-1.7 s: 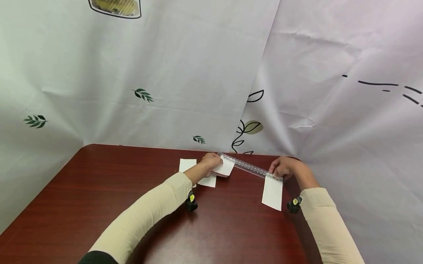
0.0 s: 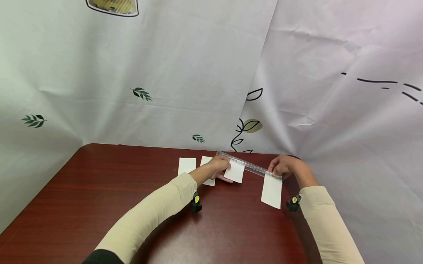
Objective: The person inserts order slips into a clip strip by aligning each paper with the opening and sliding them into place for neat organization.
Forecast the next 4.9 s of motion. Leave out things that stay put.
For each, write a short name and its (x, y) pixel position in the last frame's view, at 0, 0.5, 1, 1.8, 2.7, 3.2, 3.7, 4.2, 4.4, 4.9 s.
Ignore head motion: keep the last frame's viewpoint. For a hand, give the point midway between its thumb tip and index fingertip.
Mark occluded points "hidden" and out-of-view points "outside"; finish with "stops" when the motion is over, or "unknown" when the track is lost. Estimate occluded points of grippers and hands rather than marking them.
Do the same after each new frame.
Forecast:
white paper slip: (235, 171) (240, 174) (245, 177) (251, 180) (255, 182) stops
left hand: (229, 166) (233, 167) (238, 169) (244, 172) (248, 173) (246, 173) (236, 172) (219, 172) (212, 170) (194, 168)

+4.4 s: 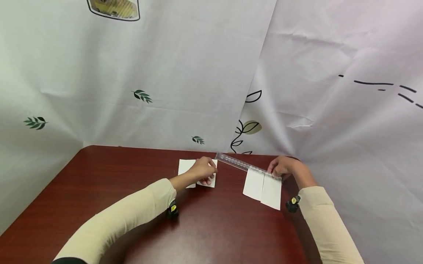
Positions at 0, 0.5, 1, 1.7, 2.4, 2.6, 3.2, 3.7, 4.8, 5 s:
white paper slip: (186, 169) (186, 169) (187, 176) (184, 175) (187, 169) (187, 166) (198, 164) (206, 164) (216, 165) (218, 166)
left hand: (212, 171) (194, 169) (184, 167) (182, 174) (182, 164) (179, 159) (191, 158) (201, 160) (210, 162) (212, 162)

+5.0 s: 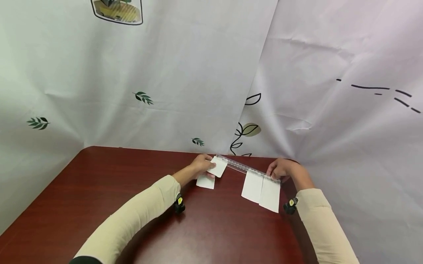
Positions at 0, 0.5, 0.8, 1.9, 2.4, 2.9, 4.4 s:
white paper slip: (217, 166) (220, 167) (221, 167) (226, 169) (228, 170) (231, 172) (236, 176)
left hand: (212, 164) (214, 164) (216, 164) (221, 165) (223, 164) (226, 166) (231, 170)

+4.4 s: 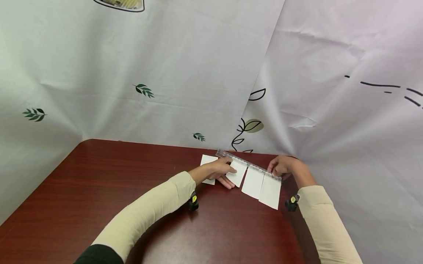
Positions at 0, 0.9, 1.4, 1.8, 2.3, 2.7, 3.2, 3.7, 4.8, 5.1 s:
left hand: (233, 167) (233, 168) (233, 169) (232, 171) (232, 172) (234, 173) (229, 173) (208, 166) (199, 165) (198, 163)

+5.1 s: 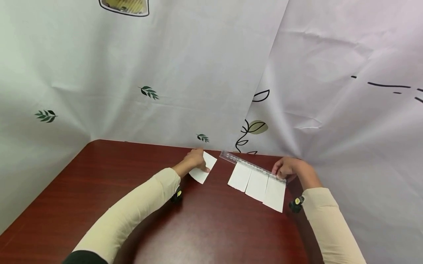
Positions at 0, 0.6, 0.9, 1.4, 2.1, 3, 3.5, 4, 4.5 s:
white paper slip: (204, 167) (206, 162) (210, 162) (216, 164) (220, 165) (226, 164) (227, 165) (226, 167) (224, 169)
left hand: (202, 164) (202, 156) (206, 158) (211, 159) (216, 160) (219, 163) (221, 162) (222, 162) (216, 160)

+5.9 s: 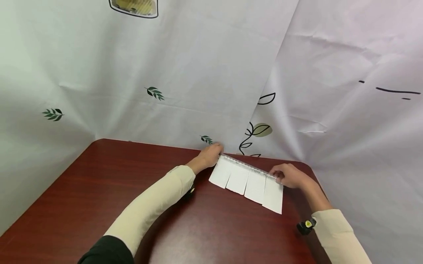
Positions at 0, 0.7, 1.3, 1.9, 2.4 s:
clear plastic clip strip: (250, 167) (227, 160) (216, 159) stops
white paper slip: (273, 194) (254, 182) (243, 178) stops
white paper slip: (255, 186) (236, 178) (225, 175) stops
white paper slip: (238, 179) (219, 174) (208, 173) stops
white paper slip: (221, 172) (201, 170) (191, 171) stops
left hand: (217, 156) (194, 155) (183, 156) stops
right hand: (274, 179) (251, 168) (239, 164) stops

